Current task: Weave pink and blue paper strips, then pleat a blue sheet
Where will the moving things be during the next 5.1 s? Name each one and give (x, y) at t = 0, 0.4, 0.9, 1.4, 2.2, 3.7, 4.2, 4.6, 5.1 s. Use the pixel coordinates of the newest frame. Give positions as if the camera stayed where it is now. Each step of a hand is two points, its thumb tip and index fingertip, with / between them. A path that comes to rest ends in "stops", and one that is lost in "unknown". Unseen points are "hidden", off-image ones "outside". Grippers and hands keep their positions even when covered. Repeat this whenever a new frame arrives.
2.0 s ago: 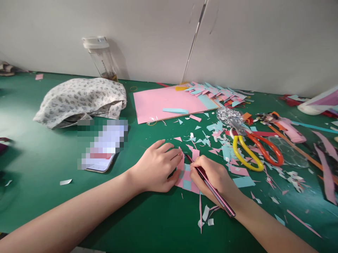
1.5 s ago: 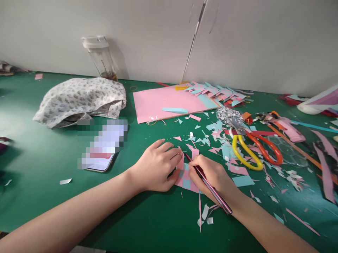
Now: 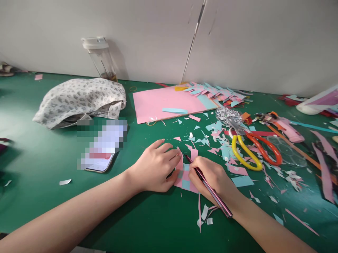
pink and blue woven paper: (185, 174) (187, 177) (187, 177) (194, 174) (193, 180) (185, 158) stops
metallic pink pen: (209, 186) (214, 182) (207, 168) (235, 170) (244, 171) (212, 148) stops
scissors with yellow and red handles: (246, 140) (246, 140) (246, 140) (246, 140) (246, 140) (251, 138) (221, 163) (211, 165) (210, 164)
left hand: (177, 169)/(182, 159) (177, 170)/(183, 158) (183, 165)/(182, 150) (193, 162)/(182, 165) (192, 166)/(182, 167) (194, 139)/(188, 144) (194, 144)/(188, 145) (193, 143)/(187, 146) (192, 142)/(187, 146)
right hand: (194, 167)/(194, 175) (197, 165)/(196, 164) (190, 162)/(194, 154) (197, 157)/(209, 149) (203, 155)/(212, 151) (256, 145)/(268, 129) (212, 164)/(221, 140) (201, 167)/(211, 145) (201, 165)/(210, 145)

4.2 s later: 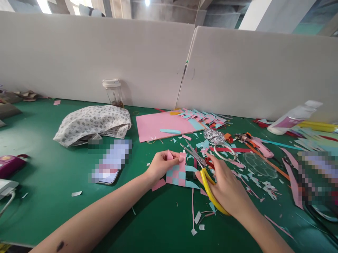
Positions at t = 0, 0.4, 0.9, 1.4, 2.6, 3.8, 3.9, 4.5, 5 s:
scissors with yellow and red handles: (206, 174) (199, 175) (198, 175) (201, 177) (202, 178) (201, 179) (200, 179) (201, 178) (204, 179)
right hand: (199, 175)/(205, 155) (191, 177)/(198, 160) (191, 176)/(198, 159) (194, 180)/(199, 167) (194, 180)/(198, 171) (195, 179)/(200, 167) (195, 179)/(200, 167) (193, 178)/(200, 171) (199, 181)/(204, 167)

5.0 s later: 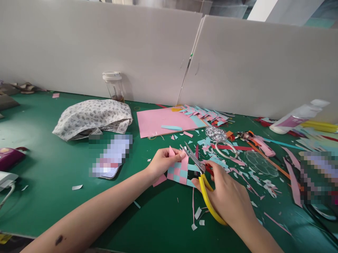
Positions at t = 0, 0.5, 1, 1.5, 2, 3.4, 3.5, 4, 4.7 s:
scissors with yellow and red handles: (206, 176) (202, 175) (203, 175) (203, 175) (203, 175) (223, 168) (223, 169) (222, 170) (230, 164)
left hand: (186, 153)/(184, 158) (185, 153)/(183, 158) (185, 153)/(183, 159) (185, 153)/(183, 159) (186, 153)/(184, 159) (183, 155)/(183, 147) (184, 157)/(182, 147) (184, 154)/(180, 151) (184, 156)/(182, 155)
right hand: (200, 178)/(206, 163) (198, 178)/(203, 164) (198, 177)/(203, 166) (198, 176)/(204, 166) (196, 176)/(203, 167) (222, 166)/(227, 154) (222, 168)/(224, 154) (213, 161)/(213, 158) (233, 171)/(246, 177)

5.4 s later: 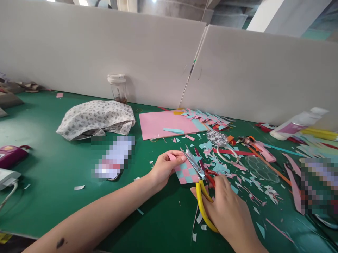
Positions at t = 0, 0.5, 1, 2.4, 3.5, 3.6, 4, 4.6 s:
scissors with yellow and red handles: (204, 181) (205, 182) (205, 182) (208, 183) (209, 183) (209, 183) (239, 170) (225, 184)
left hand: (187, 157)/(183, 156) (187, 158)/(182, 157) (187, 158)/(184, 157) (189, 161)/(186, 161) (189, 160)/(185, 160) (189, 160)/(185, 160) (182, 151)/(181, 152) (189, 161)/(185, 158)
right hand: (197, 186)/(213, 189) (196, 186)/(212, 188) (197, 188)/(214, 190) (203, 188)/(220, 191) (204, 189)/(221, 191) (204, 189)/(220, 190) (227, 174)/(247, 186) (214, 188)/(224, 189)

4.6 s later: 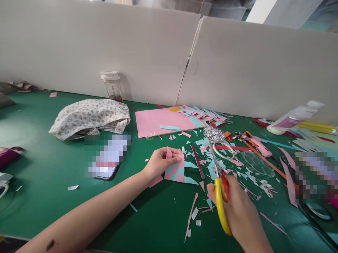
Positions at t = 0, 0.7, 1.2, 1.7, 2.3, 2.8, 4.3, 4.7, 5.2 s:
pink and blue woven paper: (175, 168) (179, 169) (180, 169) (180, 170) (180, 170) (180, 168) (176, 165) (180, 180) (186, 172)
scissors with yellow and red handles: (220, 179) (200, 184) (200, 183) (200, 183) (200, 182) (200, 179) (233, 175) (223, 180) (208, 191)
left hand: (183, 157)/(180, 155) (182, 156)/(180, 156) (183, 157)/(181, 157) (182, 158)/(182, 157) (182, 157)/(181, 158) (181, 156)/(180, 156) (182, 156)/(180, 151) (183, 171)/(186, 161) (187, 162)/(181, 156)
right hand: (208, 184)/(218, 185) (187, 192)/(205, 188) (189, 191)/(206, 188) (191, 188)/(208, 188) (191, 190)/(207, 187) (192, 186)/(207, 187) (226, 175)/(236, 186) (214, 184)/(224, 187) (200, 196)/(215, 191)

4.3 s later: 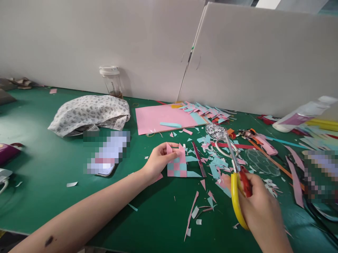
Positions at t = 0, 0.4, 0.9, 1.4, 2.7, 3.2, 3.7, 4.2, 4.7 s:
pink and blue woven paper: (177, 163) (180, 178) (187, 170) (188, 171) (186, 177) (185, 175) (185, 173) (179, 163) (178, 163)
scissors with yellow and red handles: (237, 174) (226, 179) (210, 190) (214, 190) (210, 190) (208, 188) (208, 185) (230, 177) (230, 174)
left hand: (183, 154)/(181, 148) (184, 169)/(187, 159) (188, 160)/(182, 154) (189, 165)/(184, 158) (190, 165)/(181, 159) (188, 164)/(181, 158) (187, 161)/(179, 157) (182, 152)/(179, 149) (182, 151)/(178, 149)
right hand: (229, 174)/(239, 185) (216, 183)/(226, 185) (202, 195)/(217, 189) (209, 195)/(225, 189) (203, 196)/(218, 191) (200, 194)/(215, 187) (200, 191)/(213, 188) (218, 178)/(231, 183) (223, 178)/(238, 181)

